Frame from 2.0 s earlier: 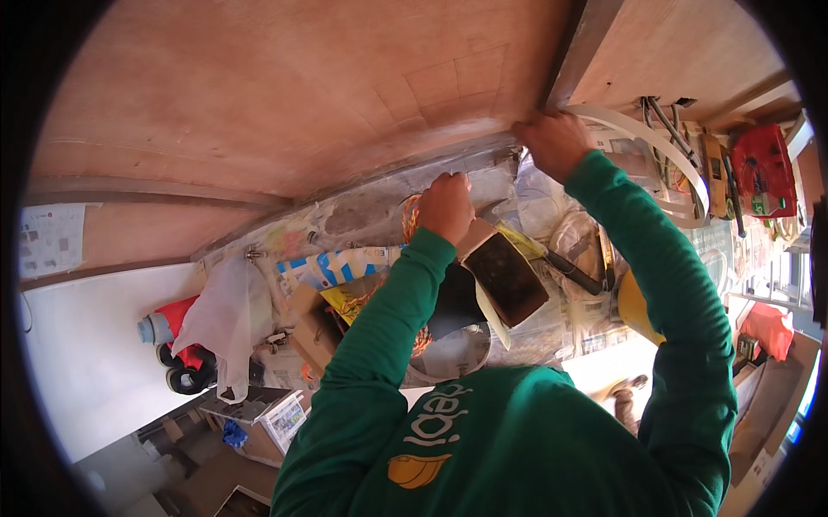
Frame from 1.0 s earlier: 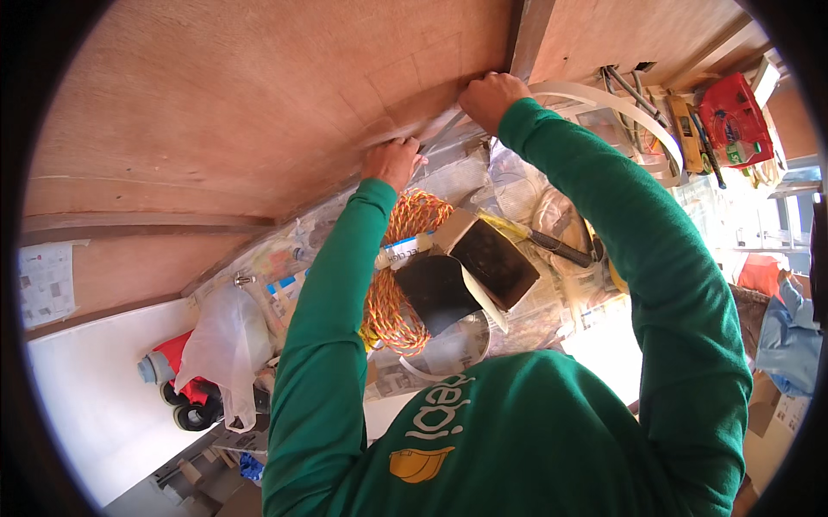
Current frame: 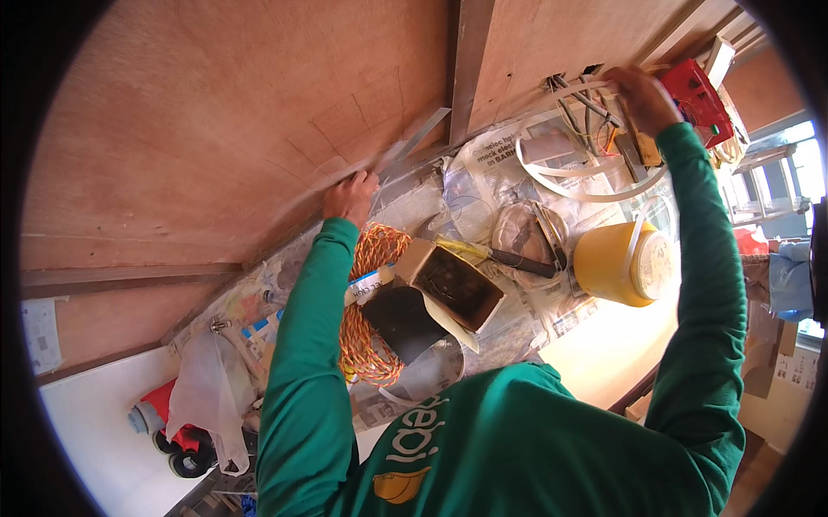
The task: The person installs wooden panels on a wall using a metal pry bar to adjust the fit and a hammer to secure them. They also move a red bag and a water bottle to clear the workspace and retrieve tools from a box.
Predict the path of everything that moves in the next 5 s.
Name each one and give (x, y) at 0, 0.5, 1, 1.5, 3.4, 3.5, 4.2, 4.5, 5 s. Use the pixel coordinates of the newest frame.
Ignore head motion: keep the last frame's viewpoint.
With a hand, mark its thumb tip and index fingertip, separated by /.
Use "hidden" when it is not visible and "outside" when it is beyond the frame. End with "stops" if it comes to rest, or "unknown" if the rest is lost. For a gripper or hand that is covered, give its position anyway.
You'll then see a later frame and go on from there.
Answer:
flat metal saw blade: (411, 140) (411, 147) (395, 164) (391, 154) (403, 154) (406, 155) (401, 148) (403, 147) (415, 148)
left hand: (373, 188)/(371, 186) (374, 189)/(372, 183) (378, 187)/(373, 182) (381, 181)/(373, 178) (384, 183)/(381, 177) (384, 183)/(382, 178) (390, 178)/(382, 174) (390, 179)/(381, 174) (383, 176)/(381, 172)
right hand: (614, 82)/(602, 76) (536, 100)/(532, 95) (418, 142)/(419, 131) (422, 135)/(429, 135) (436, 143)/(440, 143) (440, 146)/(444, 146) (423, 123)/(424, 114) (433, 121)/(439, 113) (442, 129)/(447, 121)

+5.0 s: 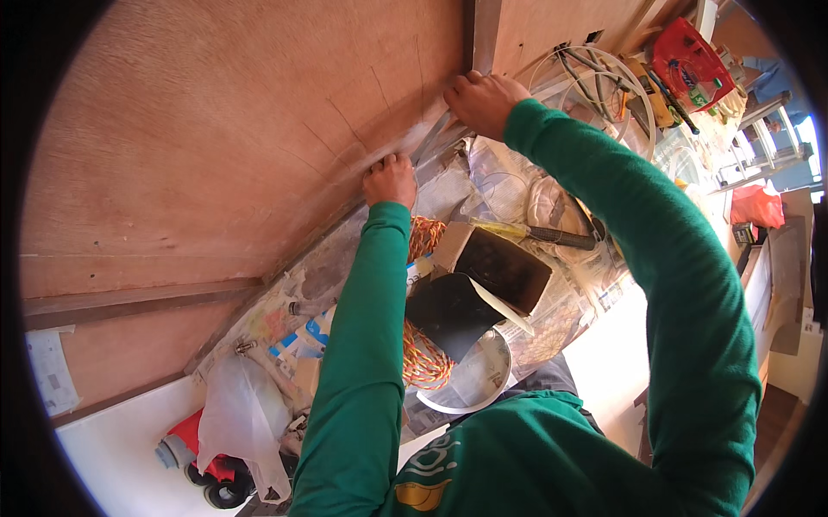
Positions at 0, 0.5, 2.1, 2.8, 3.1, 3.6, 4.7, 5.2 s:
flat metal saw blade: (433, 134) (429, 137) (442, 143) (439, 142) (438, 142) (446, 142) (450, 127) (455, 134)
left hand: (403, 169)/(400, 165) (405, 168)/(403, 165) (404, 163)/(400, 162) (420, 170)/(399, 160) (411, 176)/(393, 176) (420, 187)/(412, 189) (416, 160)/(406, 156) (417, 161)/(412, 157)
right hand: (460, 109)/(464, 101) (464, 114)/(469, 114) (470, 128)/(481, 119) (478, 110)/(482, 105) (475, 111)/(477, 105) (486, 105)/(486, 101) (487, 98)/(488, 92) (489, 114)/(495, 108)

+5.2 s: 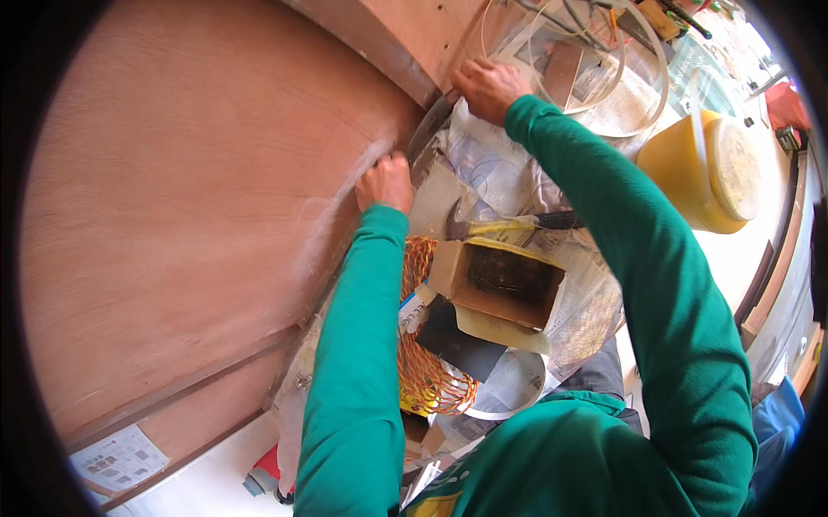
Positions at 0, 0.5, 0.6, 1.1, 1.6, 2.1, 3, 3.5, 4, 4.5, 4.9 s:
flat metal saw blade: (430, 127) (422, 121) (426, 122) (432, 122) (488, 92) (570, 101) (534, 80) (542, 171) (525, 164) stops
thin trimmed strip of edging: hidden hidden hidden hidden hidden hidden hidden outside outside (675, 396) (767, 312)
left hand: (403, 168)/(397, 165) (391, 164)/(393, 166) (394, 164)/(395, 168) (396, 160)/(395, 166) (412, 191)/(387, 182) (420, 205)/(417, 205) (252, 285)/(263, 270) outside outside (486, 485)/(486, 468) (515, 466)/(516, 466)
right hand: (456, 92)/(461, 82) (444, 88)/(447, 76) (445, 91)/(450, 77) (464, 92)/(463, 88) (547, 48)/(561, 47) (686, 82)/(705, 95) (657, 142)/(634, 144) (591, 206)/(593, 188) outside/(484, 508) (683, 404)/(676, 410) (761, 315)/(758, 312)

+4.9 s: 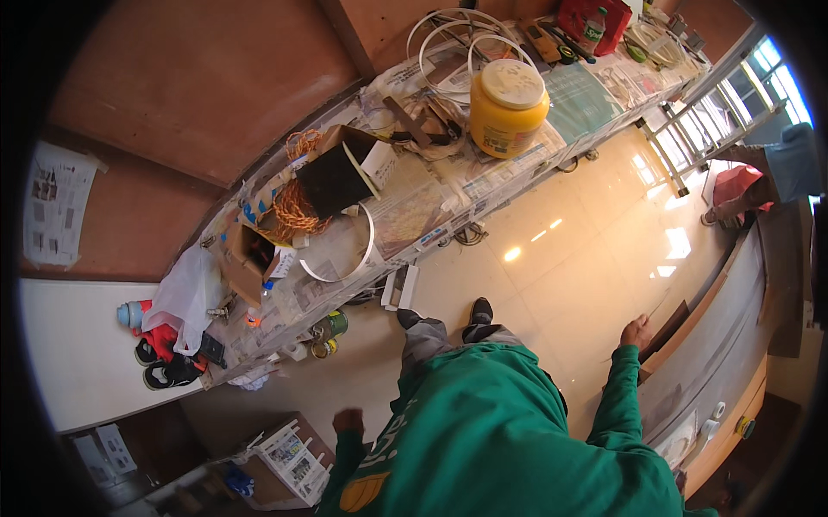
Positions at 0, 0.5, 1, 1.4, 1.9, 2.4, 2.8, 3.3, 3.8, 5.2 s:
thin trimmed strip of edging: (651, 314) (551, 225) hidden hidden hidden hidden hidden hidden hidden hidden
left hand: (353, 415)/(354, 416) (346, 410)/(341, 409) (272, 334)/(270, 330) (252, 159)/(252, 156) (333, 109)/(334, 108) (362, 96)/(361, 96) (363, 94)/(366, 96) (360, 100)/(360, 100) (350, 116)/(352, 111) (352, 104)/(355, 106)
right hand: (642, 313)/(640, 316) (564, 229)/(563, 237) (523, 242)/(522, 240) (440, 146)/(438, 140) (405, 131)/(415, 125) (406, 130)/(415, 121) (407, 127)/(415, 118) (405, 127)/(415, 118) (393, 129)/(402, 120) (407, 125)/(417, 116)

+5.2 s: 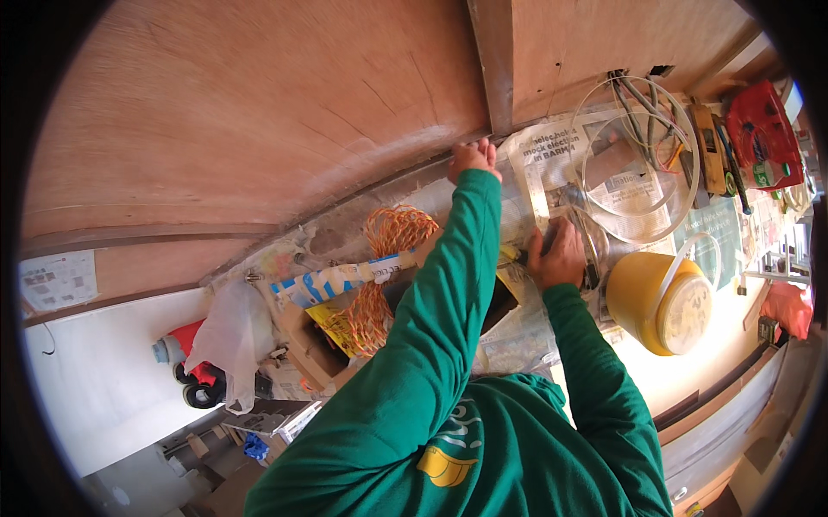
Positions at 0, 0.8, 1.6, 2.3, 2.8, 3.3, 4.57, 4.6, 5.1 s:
left hand: (463, 143)/(466, 144) (449, 150)/(446, 154) (432, 152)/(433, 156) (311, 190)/(317, 192) (338, 194)/(345, 199) (347, 199)/(348, 202) (343, 203)/(344, 208) (345, 200)/(346, 205) (297, 235)/(301, 237)

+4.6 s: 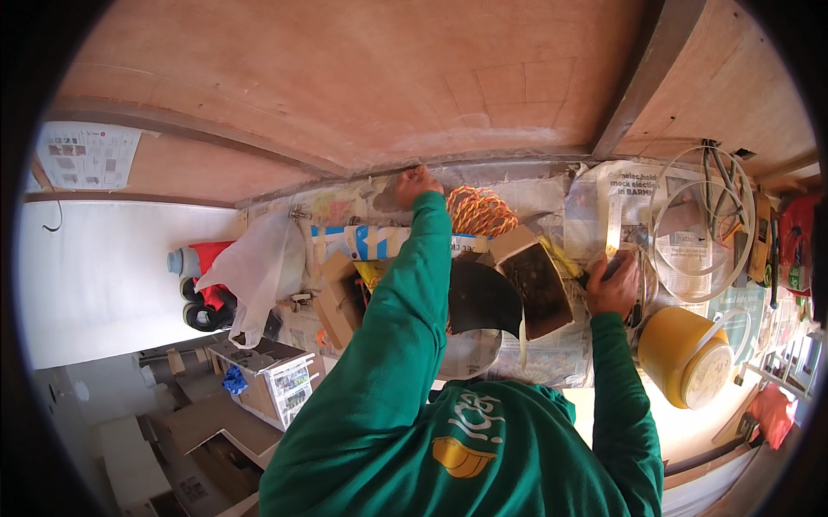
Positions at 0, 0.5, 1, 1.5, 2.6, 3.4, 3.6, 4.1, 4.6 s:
flat metal saw blade: (613, 227) (613, 227) (613, 227) (613, 227) (613, 227) (387, 369) (334, 427) (357, 416) (361, 451)
left hand: (413, 169)/(412, 175) (357, 188)/(361, 191) (405, 162)/(405, 176) (397, 157)/(402, 163) (533, 363)/(538, 354) (351, 412)/(356, 402) (341, 425)/(354, 414) (331, 412)/(339, 399) (353, 443)/(362, 433)
right hand: (603, 256)/(619, 253) (602, 254)/(617, 252) (598, 256)/(613, 252) (598, 256)/(614, 252) (591, 250)/(606, 247) (407, 388)/(410, 377) (373, 432)/(366, 417) (624, 10)/(692, 23) outside

